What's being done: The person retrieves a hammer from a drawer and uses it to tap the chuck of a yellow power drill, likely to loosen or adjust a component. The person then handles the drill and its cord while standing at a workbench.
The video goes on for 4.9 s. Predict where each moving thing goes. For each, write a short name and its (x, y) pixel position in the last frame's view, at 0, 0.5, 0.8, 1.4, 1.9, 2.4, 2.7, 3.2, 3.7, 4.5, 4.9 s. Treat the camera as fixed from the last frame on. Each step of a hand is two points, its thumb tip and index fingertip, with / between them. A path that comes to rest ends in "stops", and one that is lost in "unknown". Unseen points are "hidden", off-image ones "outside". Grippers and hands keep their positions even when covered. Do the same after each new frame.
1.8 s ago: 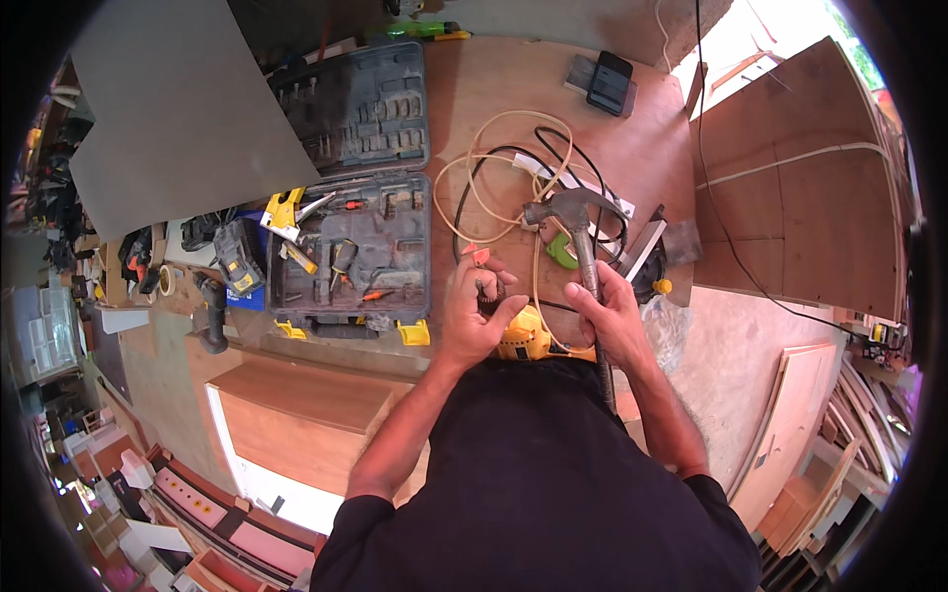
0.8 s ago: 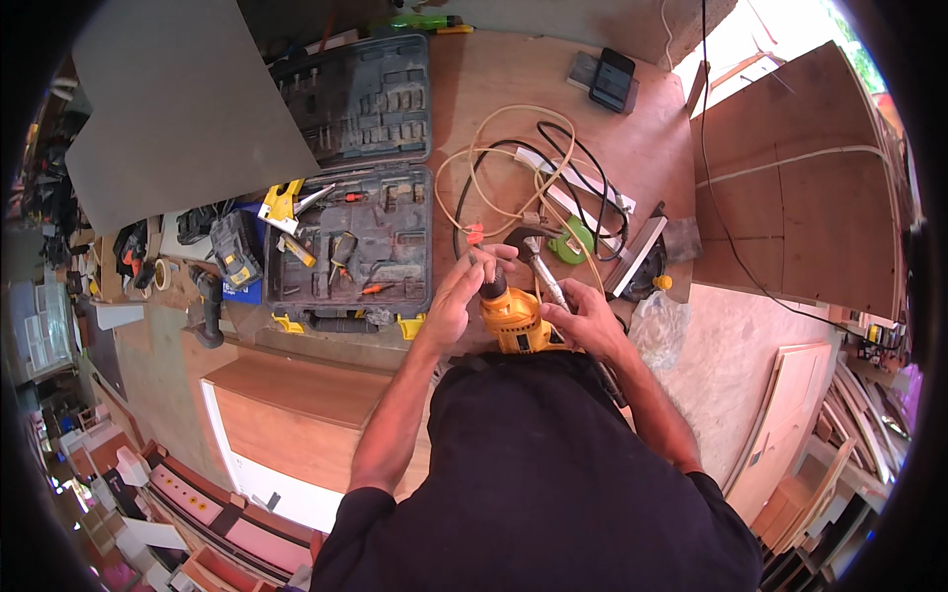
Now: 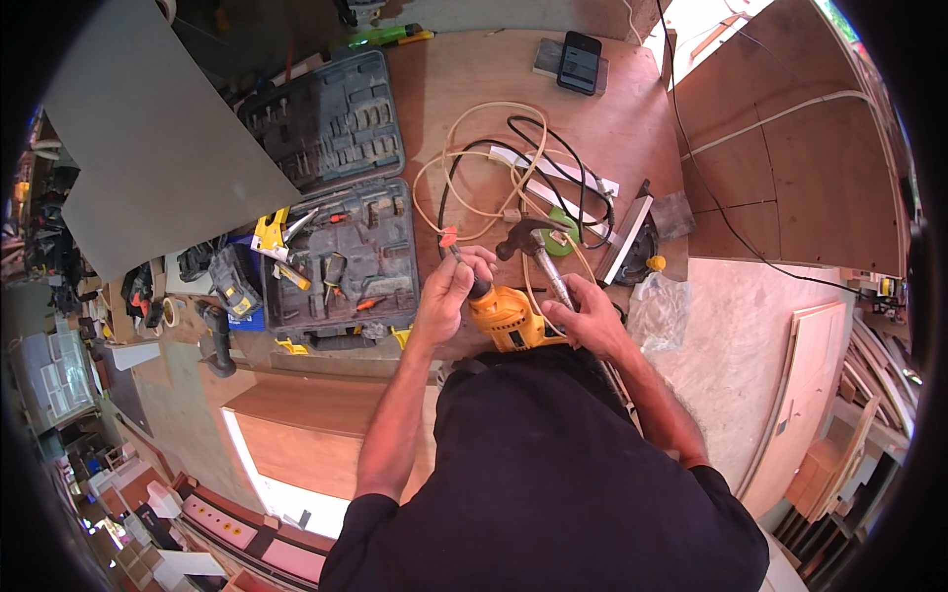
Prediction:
claw hammer with metal handle: (545, 263) (576, 248) (557, 263) (568, 265) (561, 237) (511, 249) (505, 241) (500, 234) (509, 232) (603, 261) (631, 234)
left hand: (468, 269)/(484, 278) (493, 274)/(491, 277) (499, 284)/(495, 283) (500, 286)/(498, 282) (480, 280)/(481, 273) (502, 296)/(476, 273) (488, 294)/(464, 284) (468, 273)/(495, 275) (475, 273)/(495, 274) (500, 283)/(499, 287) (495, 283)/(495, 286)
right hand: (543, 305)/(556, 303) (585, 281)/(579, 278) (589, 290)/(581, 251) (594, 301)/(584, 261) (537, 285)/(557, 270) (499, 311)/(487, 262) (494, 309)/(485, 261) (475, 308)/(505, 257) (480, 297)/(501, 252) (607, 297)/(613, 296) (622, 276)/(626, 291)

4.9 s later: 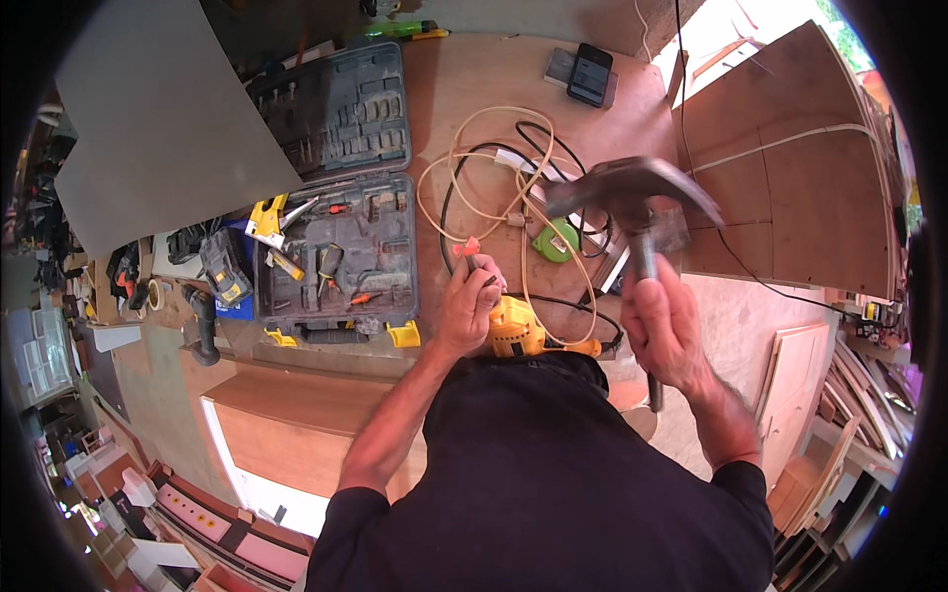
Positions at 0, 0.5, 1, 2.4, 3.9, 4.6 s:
claw hammer with metal handle: (640, 244) (606, 246) (510, 242) (506, 232) (629, 248) (656, 233)
small metal pin: (489, 281) hidden hidden hidden (502, 275) (509, 275)
left hand: (497, 284)/(496, 287) (490, 287)/(497, 290) (472, 293)/(492, 297) (498, 266)/(512, 264) (510, 283)/(507, 280) (515, 282)/(510, 277)
right hand: (629, 283)/(630, 298) (586, 290)/(602, 282) (499, 312)/(494, 262) (483, 294)/(518, 262) (638, 278)/(632, 306) (639, 271)/(634, 294)

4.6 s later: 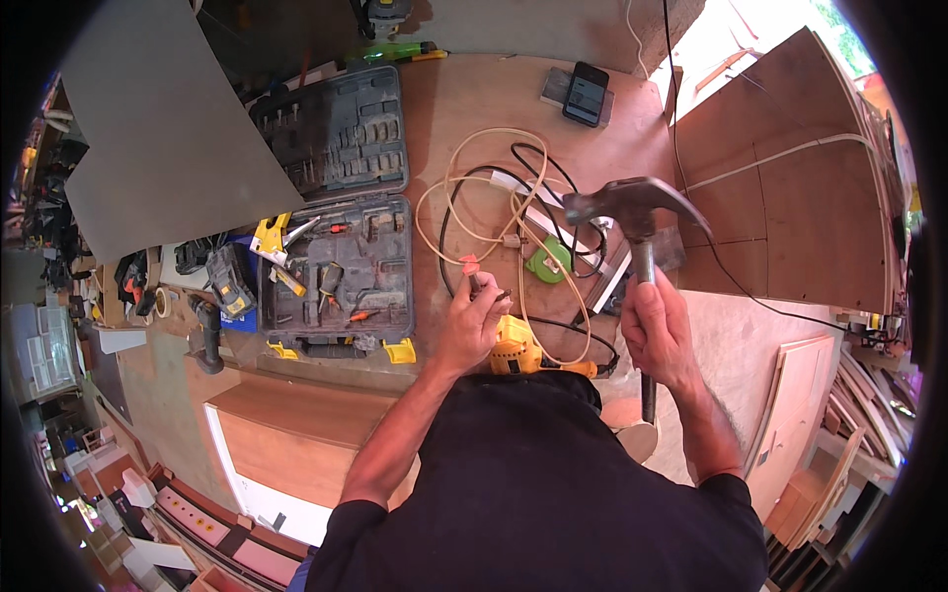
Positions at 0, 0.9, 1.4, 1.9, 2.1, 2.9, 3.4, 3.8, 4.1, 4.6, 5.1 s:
claw hammer with metal handle: (641, 255) (581, 297) (650, 263) (549, 254) (508, 258) (515, 254) (513, 253) (513, 263) (510, 254) (509, 258) (546, 266)
left hand: (506, 302)/(501, 297) (505, 305)/(499, 298) (505, 303)/(501, 295) (492, 296)/(496, 303) (480, 287)/(489, 304) (471, 287)/(495, 291) (477, 282)/(499, 284) (472, 281)/(493, 278) (481, 279)/(500, 278) (474, 282)/(494, 278) (490, 284)/(499, 287)
right hand: (623, 293)/(621, 315) (602, 321)/(608, 333) (628, 302)/(622, 323) (525, 299)/(537, 267) (499, 315)/(493, 272) (483, 315)/(498, 271) (478, 310)/(507, 267) (479, 315)/(492, 276) (473, 314)/(503, 272) (478, 316)/(500, 269) (523, 295)/(536, 284)

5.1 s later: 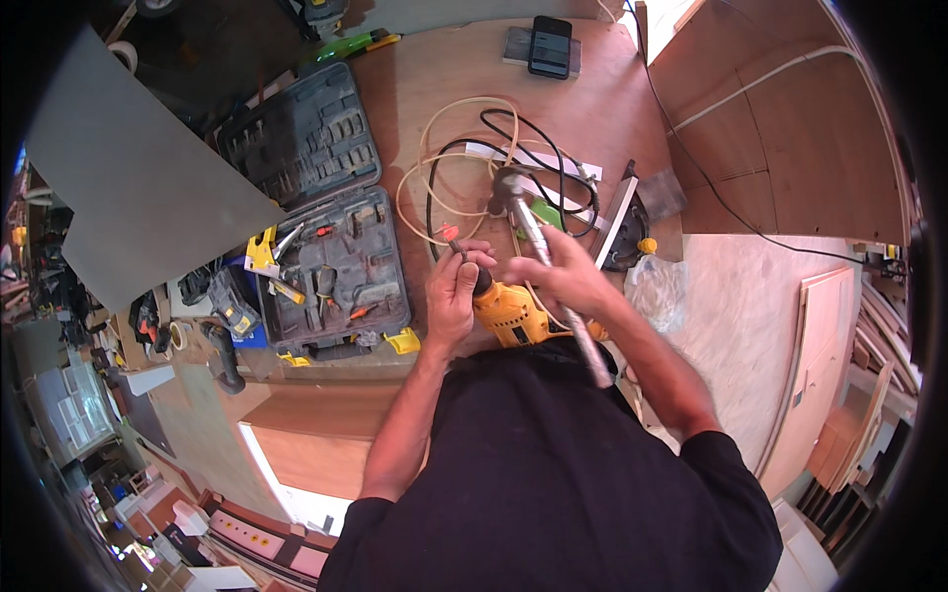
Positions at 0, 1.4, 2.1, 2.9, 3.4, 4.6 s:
claw hammer with metal handle: (532, 232) (610, 204) (624, 197) (494, 243) (495, 232) (554, 218)
left hand: (475, 262)/(488, 262) (484, 272)/(489, 275) (488, 277)/(489, 284) (449, 276)/(471, 283) (453, 262)/(481, 264) (479, 257)/(490, 266)
right hand: (512, 267)/(525, 253) (601, 251)/(606, 284) (608, 258)/(611, 282) (490, 303)/(487, 263) (478, 296)/(485, 246) (542, 249)/(551, 249)

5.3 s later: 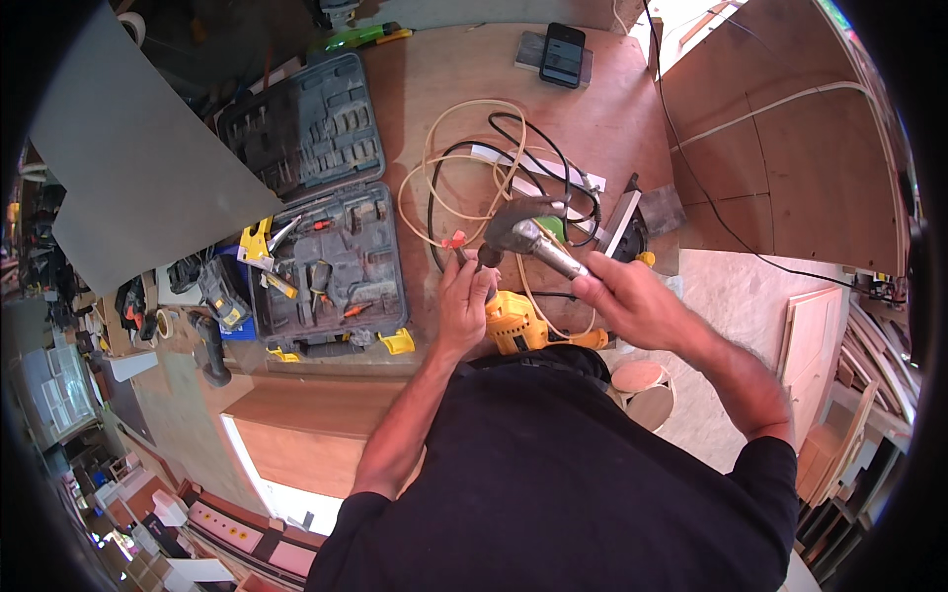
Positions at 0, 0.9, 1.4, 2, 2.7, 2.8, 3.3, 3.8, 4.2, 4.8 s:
claw hammer with metal handle: (551, 252) (610, 215) (628, 189) (499, 243) (509, 232) (510, 232) (571, 226) (575, 219) (589, 232) (556, 261)
left hand: (489, 271)/(491, 267) (495, 278)/(494, 289) (489, 279)/(494, 289) (456, 276)/(480, 281) (469, 266)/(490, 265) (471, 266)/(491, 265) (492, 265)/(495, 270) (498, 275)/(497, 268) stops
right hand: (582, 275)/(599, 281) (611, 250)/(623, 274) (616, 232)/(620, 249) (480, 307)/(474, 262) (470, 303)/(504, 259) (470, 302)/(504, 258) (547, 266)/(565, 259) (608, 249)/(616, 271) (610, 268)/(622, 283) (603, 269)/(619, 284)

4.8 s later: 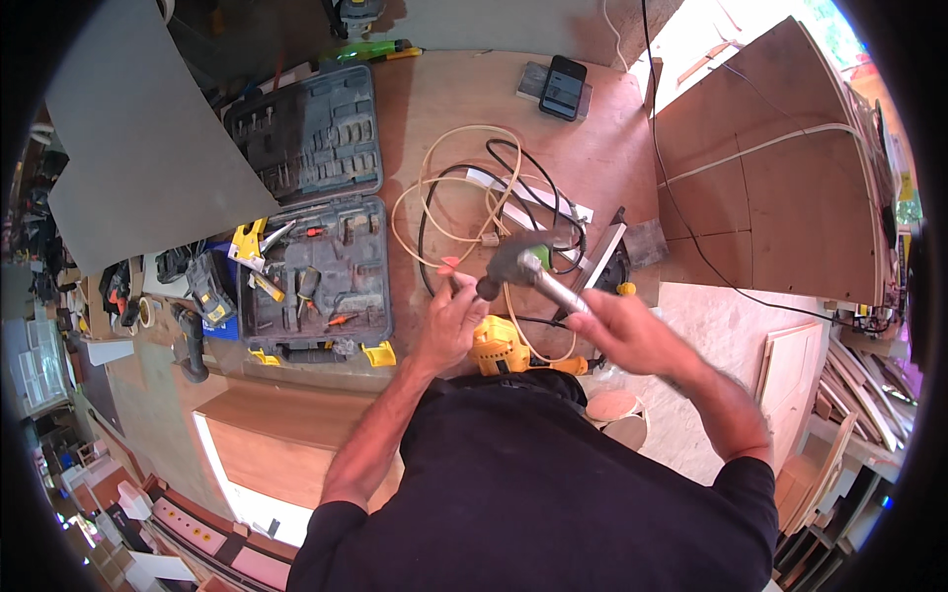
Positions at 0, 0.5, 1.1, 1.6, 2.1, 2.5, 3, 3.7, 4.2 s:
claw hammer with metal handle: (548, 284) (548, 255) (424, 111) (399, 121) stops
yellow power drill: (499, 346) (495, 344) (492, 334) (497, 335) (498, 353) (475, 393) (438, 454) (376, 495) (532, 427)
black power cord: (520, 169) (520, 169) (520, 169) (497, 162) (509, 160) (503, 159) (489, 156) (383, 441) (362, 385)
beige cable: (453, 191) (453, 191) (453, 191) (453, 191) (453, 191) (453, 191) (450, 213) (456, 311) (404, 414)
left hand: (482, 304)/(480, 293) (478, 297)/(478, 296) (485, 272)/(458, 267) (488, 284)/(459, 280) (479, 304)/(445, 303) (466, 374)/(423, 356) (408, 444)/(348, 421) (298, 504)/(252, 478) (349, 280)/(353, 280)
right hand: (586, 297)/(601, 313) (573, 279)/(585, 294) (436, 132)/(442, 108) (496, 189)/(506, 139) (484, 195)/(495, 166) (486, 181)/(484, 158) (493, 155)/(505, 142) (477, 487)/(452, 422) (502, 496)/(524, 392)

